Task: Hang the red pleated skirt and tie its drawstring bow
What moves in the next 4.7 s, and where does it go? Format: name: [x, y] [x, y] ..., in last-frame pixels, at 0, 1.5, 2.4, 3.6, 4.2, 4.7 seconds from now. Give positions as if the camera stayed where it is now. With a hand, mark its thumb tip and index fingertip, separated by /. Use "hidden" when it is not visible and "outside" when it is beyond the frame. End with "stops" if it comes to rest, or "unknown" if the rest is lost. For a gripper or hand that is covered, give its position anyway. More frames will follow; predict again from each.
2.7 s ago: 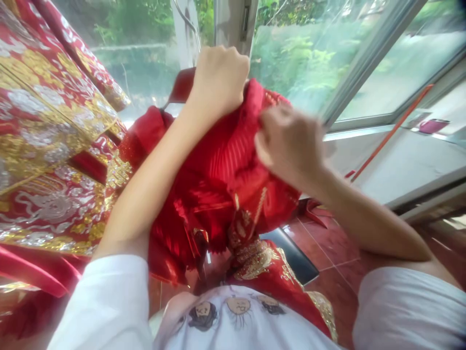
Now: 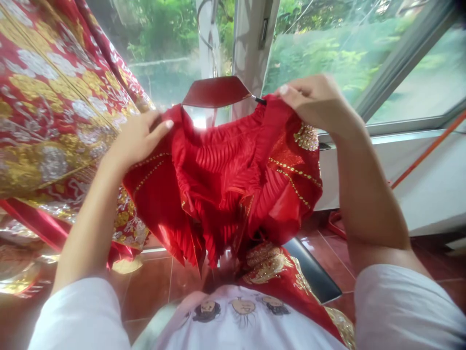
left hand: [169, 117]/[155, 126] [220, 232]/[222, 234] [220, 225]/[219, 223] [204, 213]/[211, 209] [207, 205]/[212, 207] [214, 202]/[218, 211]
right hand: [277, 94]/[279, 103] [219, 228]/[218, 227] [214, 204]/[213, 212] [216, 207]/[211, 207] [228, 191]/[235, 192] [224, 216]/[226, 229]

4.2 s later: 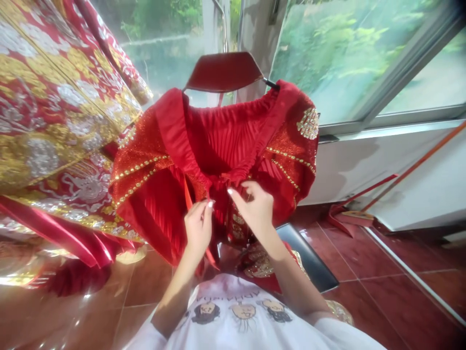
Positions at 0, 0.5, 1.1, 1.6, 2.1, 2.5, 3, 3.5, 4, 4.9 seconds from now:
red pleated skirt with gold embroidery: [218, 175] [221, 176] [227, 179] [229, 172] [225, 181] [233, 181] [235, 165] [231, 165] [230, 168] [234, 166]
left hand: [210, 202]/[216, 203] [218, 198]/[222, 208] [170, 101]/[171, 99] [158, 95]/[151, 119] [170, 119]/[158, 115] [192, 131]/[174, 113] [228, 185]/[219, 185] [224, 206]/[229, 209] [216, 205]/[220, 201] [218, 188]/[207, 185]
right hand: [233, 187]/[240, 187] [229, 213]/[230, 227] [307, 92]/[302, 114] [298, 63]/[303, 101] [313, 82]/[305, 98] [302, 110]/[312, 78] [233, 180]/[235, 172] [229, 183]/[233, 178] [225, 195]/[223, 197] [218, 201]/[215, 206]

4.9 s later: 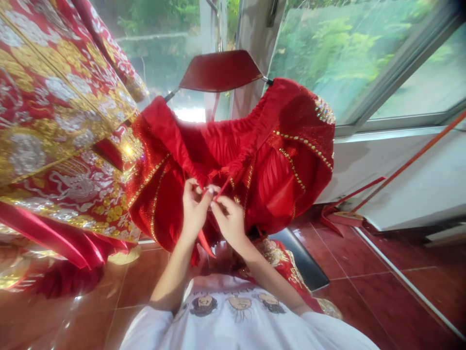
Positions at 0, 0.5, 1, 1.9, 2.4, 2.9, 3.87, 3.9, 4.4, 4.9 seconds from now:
red pleated skirt with gold embroidery: [229, 167] [226, 166] [223, 167] [225, 171] [226, 180] stops
left hand: [213, 189]/[202, 186] [196, 200]/[194, 206] [176, 212]/[178, 217] [213, 197]/[202, 206] [128, 137]/[120, 151] [199, 154]/[200, 141] [214, 152]/[208, 150] [214, 152]/[208, 150] [196, 126]/[178, 136] [189, 163]/[187, 170]
right hand: [213, 202]/[210, 207] [211, 203]/[206, 204] [215, 204]/[210, 205] [217, 199]/[223, 205] [299, 130]/[288, 133] [250, 158]/[251, 160] [226, 142]/[235, 148] [226, 142]/[236, 147] [266, 115]/[259, 117] [261, 144]/[271, 132]

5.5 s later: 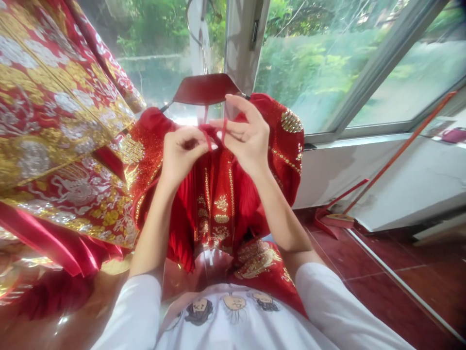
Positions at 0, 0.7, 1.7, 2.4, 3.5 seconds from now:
left hand: [213, 140]/[208, 147] [207, 152]/[205, 156] [196, 144]/[185, 149] [193, 148]/[176, 154] [151, 132]/[143, 125]
right hand: [219, 134]/[223, 100] [218, 148]/[207, 122] [237, 132]/[237, 114] [235, 137]/[239, 127] [282, 123]/[281, 112]

